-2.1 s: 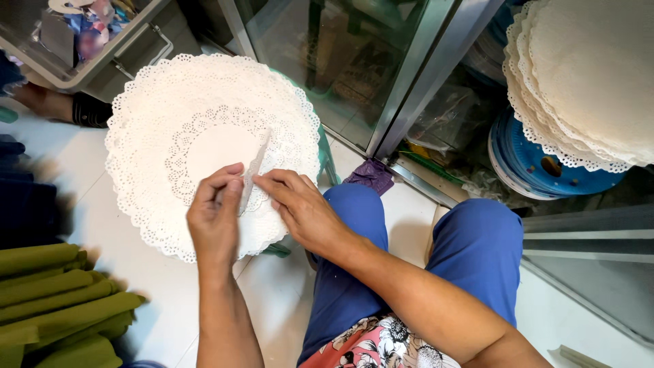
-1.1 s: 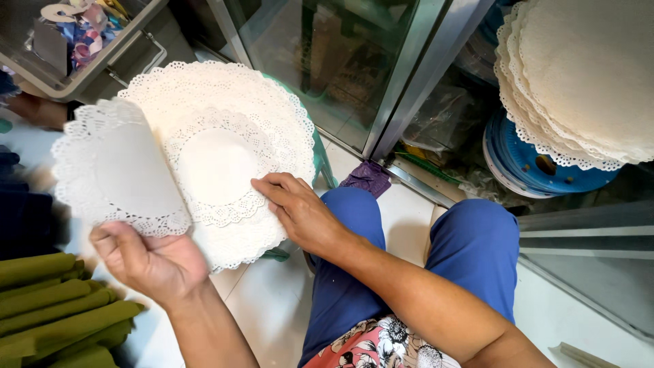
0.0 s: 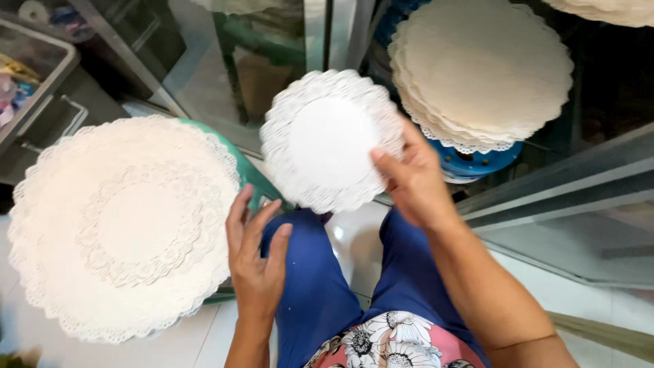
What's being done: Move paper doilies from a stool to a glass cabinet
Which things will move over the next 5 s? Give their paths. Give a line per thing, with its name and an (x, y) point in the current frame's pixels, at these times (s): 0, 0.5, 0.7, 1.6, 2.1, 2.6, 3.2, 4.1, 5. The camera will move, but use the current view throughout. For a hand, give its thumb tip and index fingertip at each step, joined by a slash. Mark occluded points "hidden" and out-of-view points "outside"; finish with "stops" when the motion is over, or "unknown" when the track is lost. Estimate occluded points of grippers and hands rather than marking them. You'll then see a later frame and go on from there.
small white paper doily: (332, 141) (480, 78) (482, 84) (476, 80) stops
left hand: (285, 227)/(280, 204) (396, 201)/(399, 173) (397, 202)/(399, 176) (181, 229)/(162, 205) (197, 235)/(175, 215) (191, 235)/(184, 237) (188, 236)/(184, 241) (177, 237)/(177, 244) (186, 229)/(178, 230)
right hand: (372, 154)/(378, 112) (512, 88)/(540, 53) (516, 88)/(546, 53) (292, 198)/(269, 186) (213, 224)/(192, 205) (219, 225)/(201, 208) (219, 226)/(201, 220) (214, 231)/(191, 222) (221, 232)/(185, 225)

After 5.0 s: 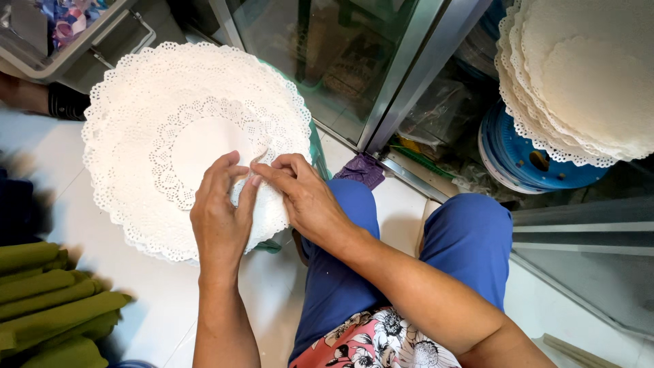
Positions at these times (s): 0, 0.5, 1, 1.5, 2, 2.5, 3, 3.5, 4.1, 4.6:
small white paper doily: (211, 152) (211, 151) (164, 147) (286, 139) (385, 132) (539, 100) (615, 73) (582, 86) (581, 74) (581, 74)
left hand: (256, 173)/(247, 172) (226, 175)/(230, 174) (155, 193)/(156, 196) (305, 199)/(313, 196) (336, 172)/(324, 145) (471, 128)/(475, 103) (553, 86)/(572, 58) (533, 96)/(542, 66) (376, 138)/(380, 103) (270, 178)/(255, 149)
right hand: (285, 185)/(254, 169) (287, 184)/(261, 171) (285, 185)/(263, 170) (315, 165)/(310, 176) (409, 159)/(397, 133) (578, 119)/(636, 63) (636, 98)/outside (608, 107)/(632, 78) (563, 100)/(575, 73) (333, 155)/(319, 136)

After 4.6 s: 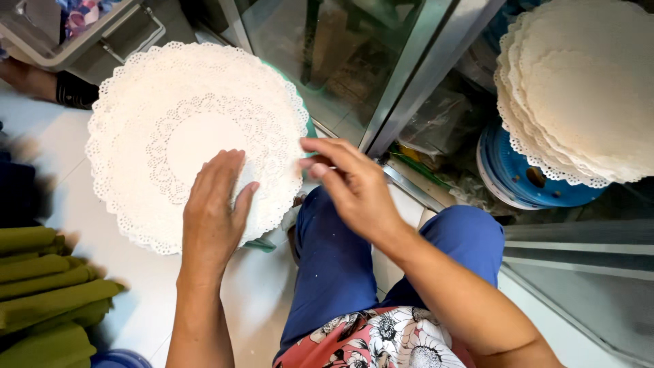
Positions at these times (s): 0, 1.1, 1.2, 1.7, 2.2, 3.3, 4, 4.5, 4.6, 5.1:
left hand: (255, 183)/(241, 153) (258, 186)/(247, 180) (258, 186)/(247, 182) (255, 184)/(246, 187) (252, 183)/(243, 189) (245, 182)/(241, 189) (238, 178)/(234, 187) (230, 176)/(229, 181) (228, 176)/(228, 181) (207, 177)/(211, 182)
right hand: (317, 165)/(303, 145) (279, 172)/(266, 167) (280, 172)/(267, 167) (281, 172)/(267, 169) (282, 176)/(264, 173) (278, 179)/(258, 169) (280, 181)/(255, 167) (281, 187)/(254, 179) (282, 186)/(255, 179) (269, 181)/(250, 163)

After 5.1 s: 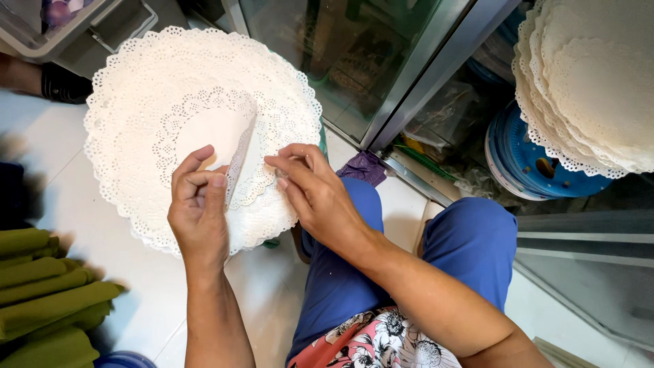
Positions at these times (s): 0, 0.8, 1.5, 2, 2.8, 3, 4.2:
small white paper doily: (212, 143) (262, 153) (405, 139) (619, 90) (586, 91) (591, 85) (591, 85)
left hand: (218, 175)/(221, 179) (284, 203)/(283, 202) (350, 169)/(352, 149) (553, 100)/(566, 74) (548, 110)/(563, 70) (505, 137)/(516, 101) (284, 176)/(268, 160)
right hand: (286, 177)/(266, 159) (286, 168)/(274, 162) (436, 158)/(424, 135) outside (564, 125)/(580, 96) (573, 121)/(591, 91) (307, 171)/(294, 154)

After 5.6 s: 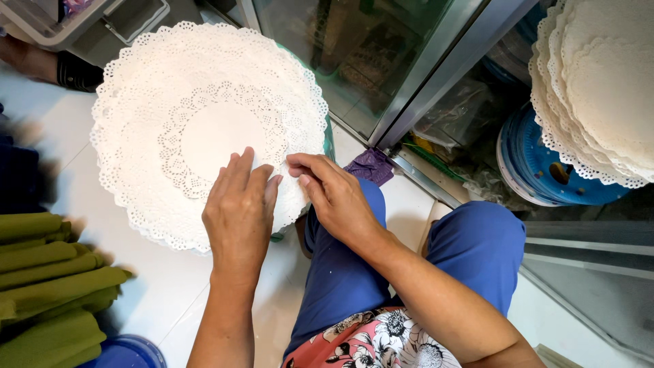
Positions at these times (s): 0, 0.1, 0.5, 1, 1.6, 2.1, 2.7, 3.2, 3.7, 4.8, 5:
left hand: (278, 176)/(269, 169) (277, 175)/(269, 170) (276, 175)/(271, 173) (274, 175)/(270, 176) (272, 175)/(270, 175) (271, 172)/(271, 174) (274, 178)/(272, 175) (272, 175)/(271, 178) (267, 172)/(266, 177) (265, 183)/(263, 184) (264, 182)/(262, 185)

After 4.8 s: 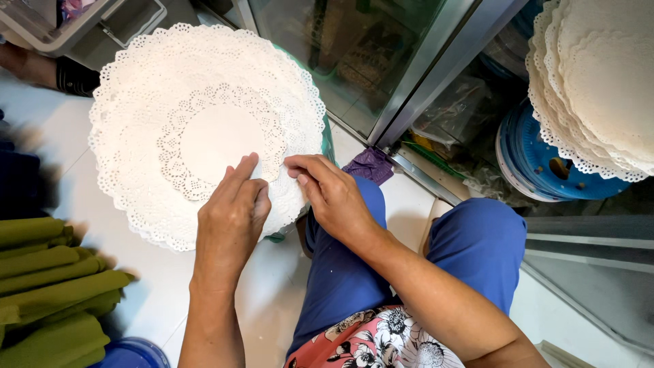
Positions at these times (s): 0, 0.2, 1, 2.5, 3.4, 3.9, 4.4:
left hand: (264, 184)/(262, 185) (263, 183)/(261, 186) (246, 181)/(247, 180) (284, 156)/(250, 125) (288, 153)/(264, 129) (289, 155)/(265, 129) (293, 158)/(265, 129)
right hand: (302, 174)/(286, 163) (301, 173)/(286, 162) (297, 164)/(280, 154) (287, 137)/(275, 135) stops

